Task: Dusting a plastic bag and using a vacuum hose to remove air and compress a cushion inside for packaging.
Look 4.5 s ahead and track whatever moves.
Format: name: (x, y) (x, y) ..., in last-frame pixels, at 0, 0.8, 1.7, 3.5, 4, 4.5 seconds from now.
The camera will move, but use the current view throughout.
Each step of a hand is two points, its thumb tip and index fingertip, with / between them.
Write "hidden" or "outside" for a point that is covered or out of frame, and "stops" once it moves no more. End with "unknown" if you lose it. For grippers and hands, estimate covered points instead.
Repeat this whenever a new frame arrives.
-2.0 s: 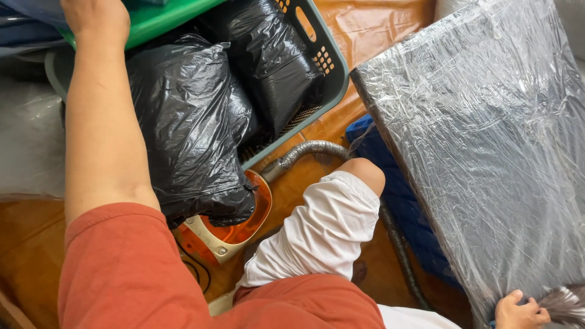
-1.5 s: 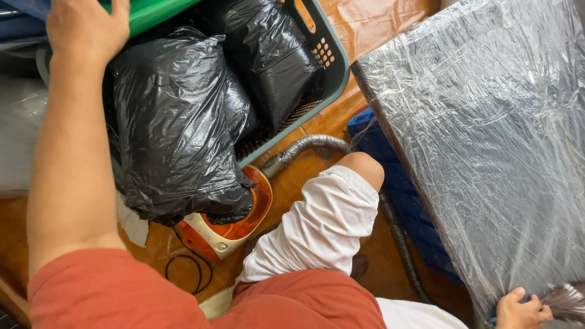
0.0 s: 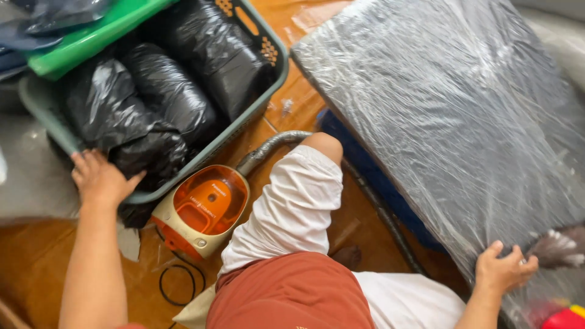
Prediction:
left hand: (143, 173)/(90, 148) (303, 145)/(298, 143) (478, 124)/(475, 124) (528, 124)/(518, 128) (528, 125)/(514, 129) (540, 137)/(528, 140)
right hand: (499, 243)/(513, 249) (478, 224)/(498, 226) (486, 228)/(505, 231) unknown

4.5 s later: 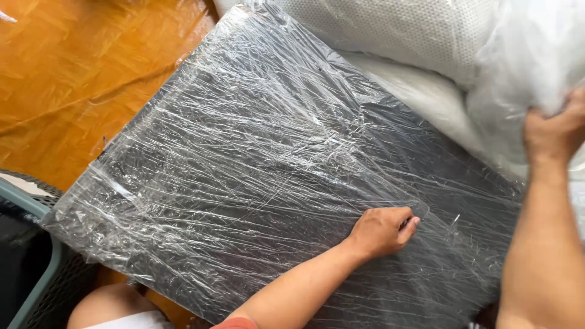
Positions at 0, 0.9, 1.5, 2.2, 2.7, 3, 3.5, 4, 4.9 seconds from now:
white cushion in a clear plastic bag: (530, 69) outside outside outside outside outside hidden outside outside
left hand: (413, 220)/(402, 225) outside outside unknown
right hand: (541, 106)/(558, 97) outside outside outside outside outside outside outside outside

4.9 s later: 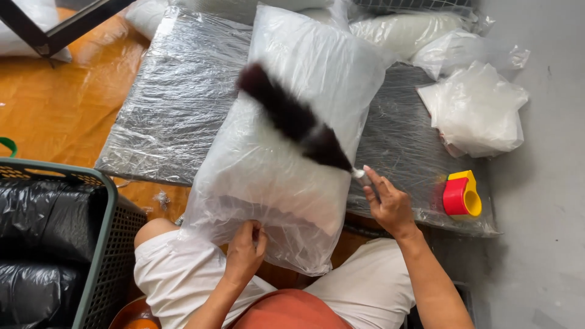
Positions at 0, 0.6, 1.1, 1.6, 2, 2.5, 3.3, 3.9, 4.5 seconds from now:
white cushion in a clear plastic bag: (288, 137) (293, 140) (292, 147) (278, 157) (278, 157) (278, 157) (263, 140) (258, 148) (261, 144)
brown feather duster: (311, 133) (282, 133) (288, 180) (264, 266) (257, 256) (338, 122) (284, 151) (316, 99) (377, 68)
left hand: (261, 233)/(258, 228) (266, 236)/(263, 237) (224, 233)/(221, 242) (155, 216)/(151, 216) (153, 212)/(143, 208) (253, 220)/(221, 197) (243, 214)/(202, 189) (246, 220)/(209, 199) (245, 220)/(209, 198)
right hand: (366, 188)/(367, 168) (355, 187)/(351, 162) (344, 237)/(343, 214) (336, 280)/(327, 262) (332, 269)/(323, 251) (358, 191)/(359, 190) (343, 208)/(344, 194) (375, 145)/(374, 128) (399, 127)/(409, 111)

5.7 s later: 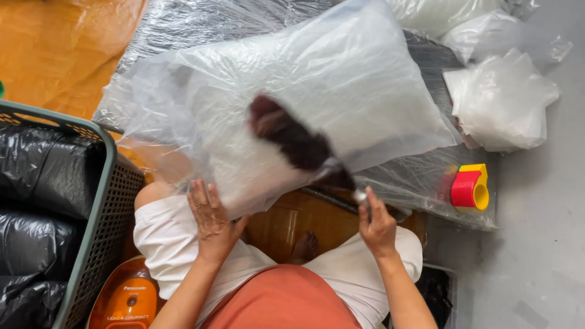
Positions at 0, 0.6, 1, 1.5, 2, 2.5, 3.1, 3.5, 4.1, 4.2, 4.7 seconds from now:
white cushion in a clear plastic bag: (292, 105) (294, 108) (299, 120) (344, 171) (301, 129) (291, 124) (314, 120) (313, 101) (313, 106) (313, 108) (310, 117)
brown feather duster: (311, 154) (447, 122) (531, 114) outside (421, 90) (417, 81) (287, 114) (361, 79) (303, 157) (302, 177) (301, 130)
left hand: (253, 211)/(211, 184) (234, 196)/(238, 182) (226, 197)/(240, 189) (221, 134)/(238, 125) (185, 98)/(193, 99) (190, 104)/(142, 80) (295, 194)/(268, 154) (294, 159)/(263, 119) (253, 189)/(227, 152) (248, 193)/(224, 161) (240, 195)/(216, 170)
right hand: (361, 208)/(366, 189) (390, 144)/(393, 152) (428, 143)/(438, 150) (499, 69)/(513, 72) (405, 168)/(404, 167) (411, 143)/(415, 133) (362, 170)/(344, 150) (366, 156)/(371, 133) (334, 240)/(339, 217) (343, 239)/(352, 218) (322, 236)/(329, 203)

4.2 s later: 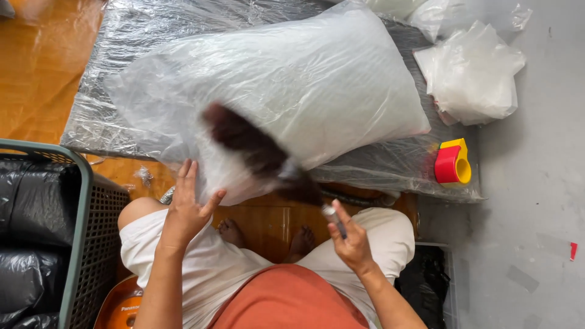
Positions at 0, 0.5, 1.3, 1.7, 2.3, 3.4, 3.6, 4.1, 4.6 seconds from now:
white cushion in a clear plastic bag: (279, 96) (277, 106) (279, 107) (278, 89) (292, 93) (281, 90) (292, 94) (311, 94) (310, 94)
brown feather duster: (279, 169) (266, 122) (289, 120) (441, 77) (449, 44) (288, 164) (377, 108) (254, 131) (219, 161)
left hand: (224, 194)/(194, 164) (216, 197)/(188, 174) (226, 210)/(183, 174) (246, 185)/(218, 149) (239, 183)/(214, 152) (245, 183)/(224, 151) (273, 178)/(246, 141) (283, 202)/(258, 169) (260, 209)/(252, 190)
right hand: (329, 226)/(334, 204) (302, 229)/(306, 193) (340, 197)/(338, 168) (441, 163)/(452, 142) (455, 97)/(466, 85) (331, 220)/(336, 222) (376, 192)/(364, 195) (293, 207)/(301, 216) (296, 226)/(301, 229)

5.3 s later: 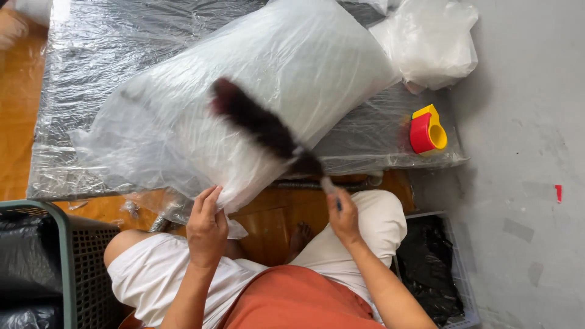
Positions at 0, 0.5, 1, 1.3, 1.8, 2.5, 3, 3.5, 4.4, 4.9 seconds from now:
white cushion in a clear plastic bag: (242, 105) (241, 105) (242, 105) (232, 102) (244, 121) (221, 113) (210, 141) (213, 134) (226, 132) (232, 132)
brown feather duster: (279, 139) (272, 136) (399, 100) (374, 53) (259, 136) (280, 97) (348, 75) (352, 65) (302, 112) (293, 116)
left hand: (221, 204)/(222, 189) (138, 201)/(137, 188) (201, 182)/(176, 167) (210, 163)/(186, 151) (180, 153)/(151, 137) (185, 197)/(138, 164) (167, 188)/(111, 173) (171, 185)/(117, 169) (169, 181)/(120, 166) (165, 178)/(120, 164)
right hand: (328, 193)/(327, 190) (332, 195)/(336, 178) (403, 158)/(400, 166) (381, 134)/(368, 142) (340, 193)/(342, 183) (315, 191)/(316, 204) (362, 146)/(365, 151) (370, 130)/(377, 124) (348, 170)/(350, 167) (345, 164)/(348, 159)

